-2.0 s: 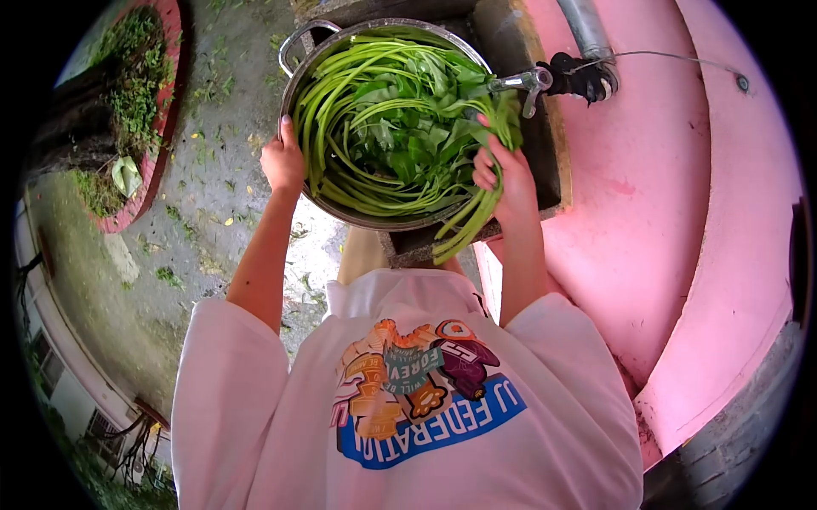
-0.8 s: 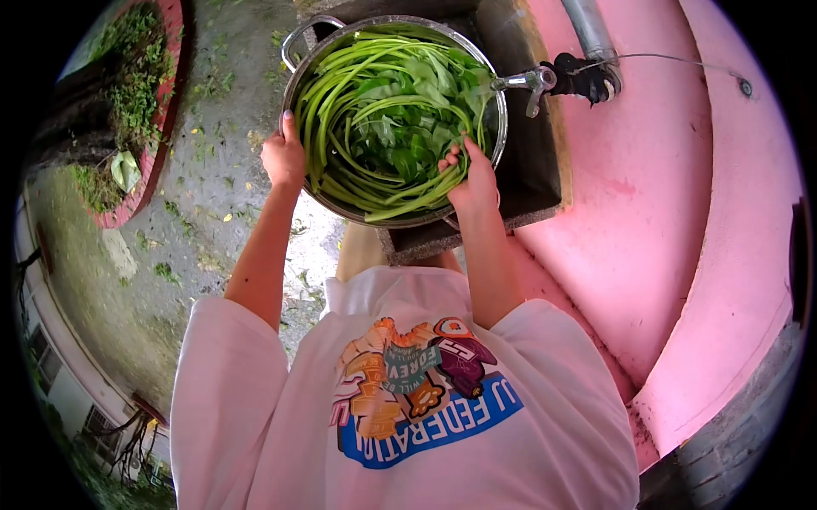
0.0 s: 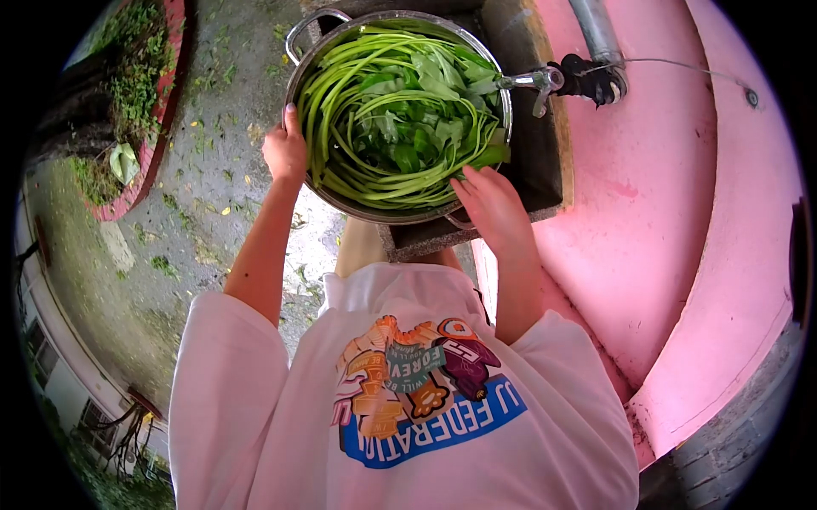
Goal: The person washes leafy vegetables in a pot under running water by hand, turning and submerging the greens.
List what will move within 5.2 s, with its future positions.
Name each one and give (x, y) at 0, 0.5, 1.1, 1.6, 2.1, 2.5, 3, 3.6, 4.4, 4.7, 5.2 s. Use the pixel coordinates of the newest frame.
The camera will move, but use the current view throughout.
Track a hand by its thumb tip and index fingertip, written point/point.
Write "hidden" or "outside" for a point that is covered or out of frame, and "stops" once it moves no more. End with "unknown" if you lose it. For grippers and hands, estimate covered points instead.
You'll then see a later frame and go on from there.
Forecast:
right hand: (475, 170)/(468, 165) (458, 177)/(450, 165) (445, 179)/(445, 163) (425, 172)/(420, 171) (428, 168)/(421, 164) (389, 175)/(394, 169) (440, 148)/(445, 133) (443, 98)/(447, 94) (482, 96)/(477, 99) (496, 91)/(490, 89) (514, 112)/(510, 109)

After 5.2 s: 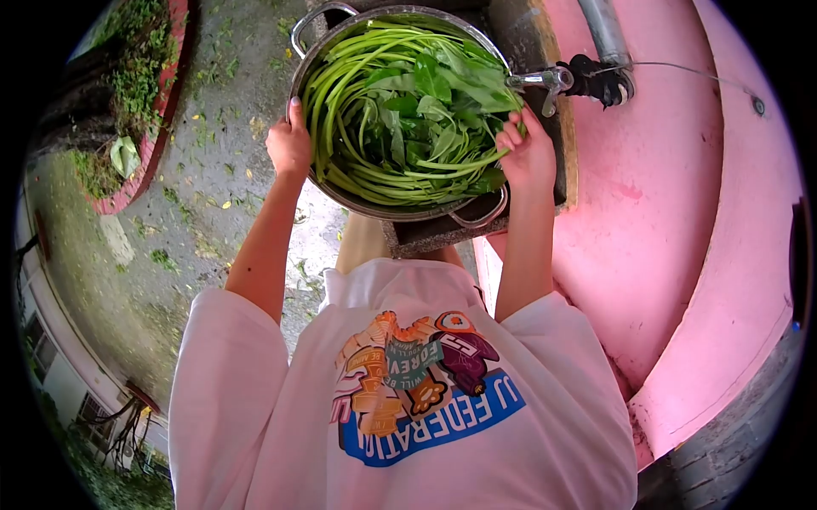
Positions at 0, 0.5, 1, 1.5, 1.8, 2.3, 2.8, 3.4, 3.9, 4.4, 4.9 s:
right hand: (522, 110)/(518, 107) (520, 87)/(508, 73) (514, 81)/(515, 66) (433, 133)/(429, 121) (440, 115)/(439, 112) (500, 72)/(485, 74) (497, 71)/(486, 84) (491, 96)/(492, 89) (471, 121)/(478, 120) (362, 172)/(376, 160) (416, 178)/(428, 170)

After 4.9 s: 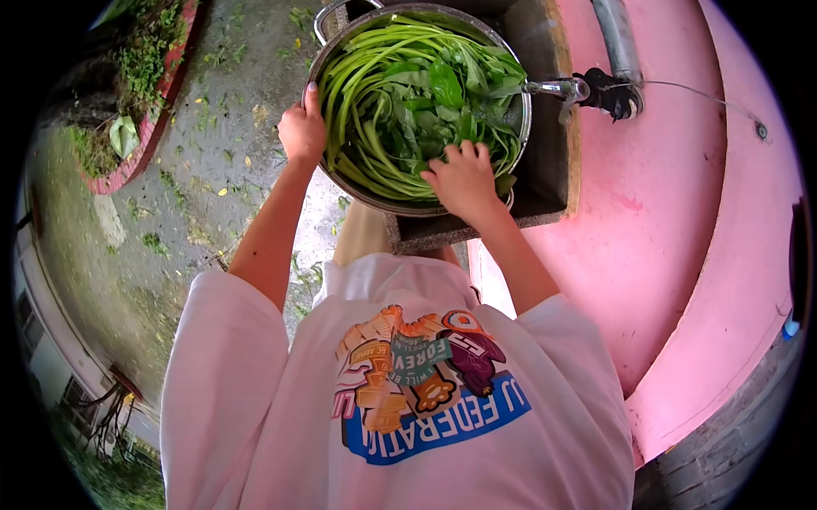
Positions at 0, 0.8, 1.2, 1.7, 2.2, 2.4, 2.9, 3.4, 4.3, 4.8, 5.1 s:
right hand: (427, 174)/(439, 167) (400, 153)/(394, 146) (416, 132)/(421, 111) (379, 93)/(375, 76) (381, 94)/(370, 76) (387, 96)/(373, 82) (439, 100)/(421, 88) (504, 30)/(497, 25) (526, 103)/(531, 97) (536, 101)/(515, 82) (506, 104)/(494, 100)

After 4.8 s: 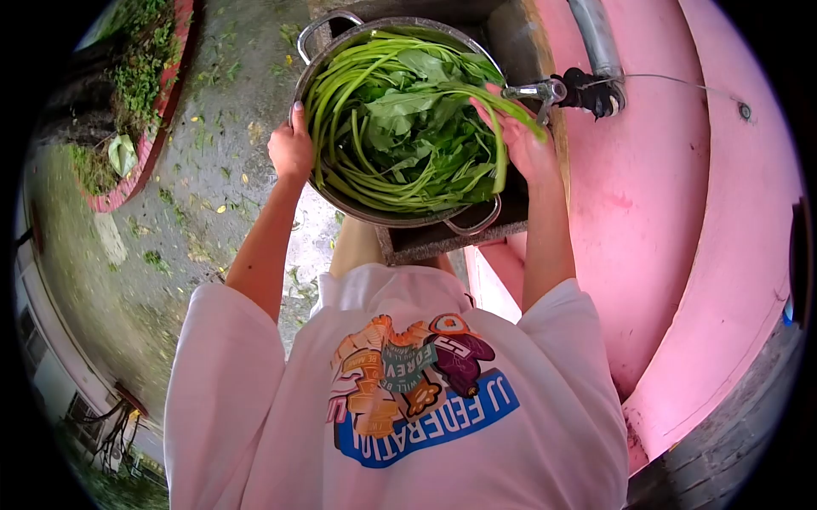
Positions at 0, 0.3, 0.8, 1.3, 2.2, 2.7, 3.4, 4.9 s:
right hand: (515, 106)/(494, 88) (486, 111)/(475, 108) (486, 87)/(475, 92) (484, 89)/(465, 86) (488, 83)/(470, 93) (486, 81)/(469, 81) (484, 89)/(467, 93) (478, 124)/(469, 121)

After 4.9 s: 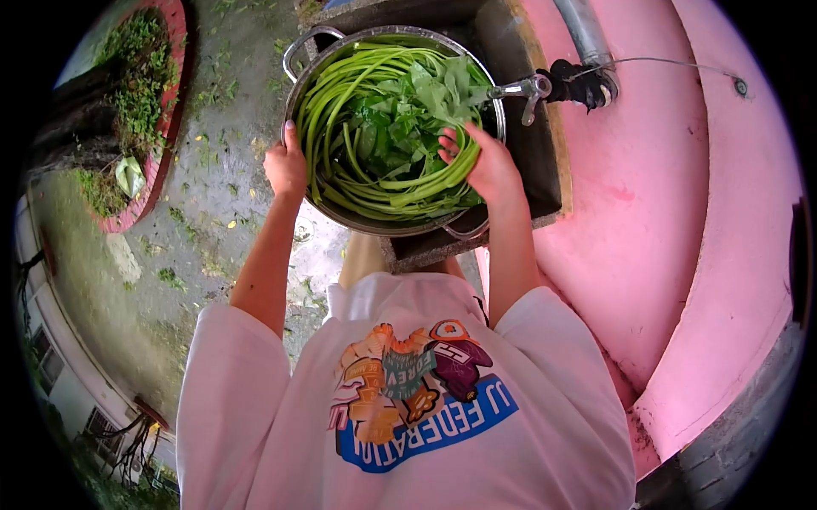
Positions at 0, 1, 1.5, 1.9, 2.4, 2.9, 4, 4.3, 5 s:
right hand: (467, 128)/(458, 124) (470, 102)/(464, 92) (478, 117)/(480, 96) (479, 104)/(474, 93) (473, 106)/(471, 91) (481, 82)/(471, 75) (487, 133)/(473, 126) (465, 125)/(464, 111) (452, 166)/(446, 155)

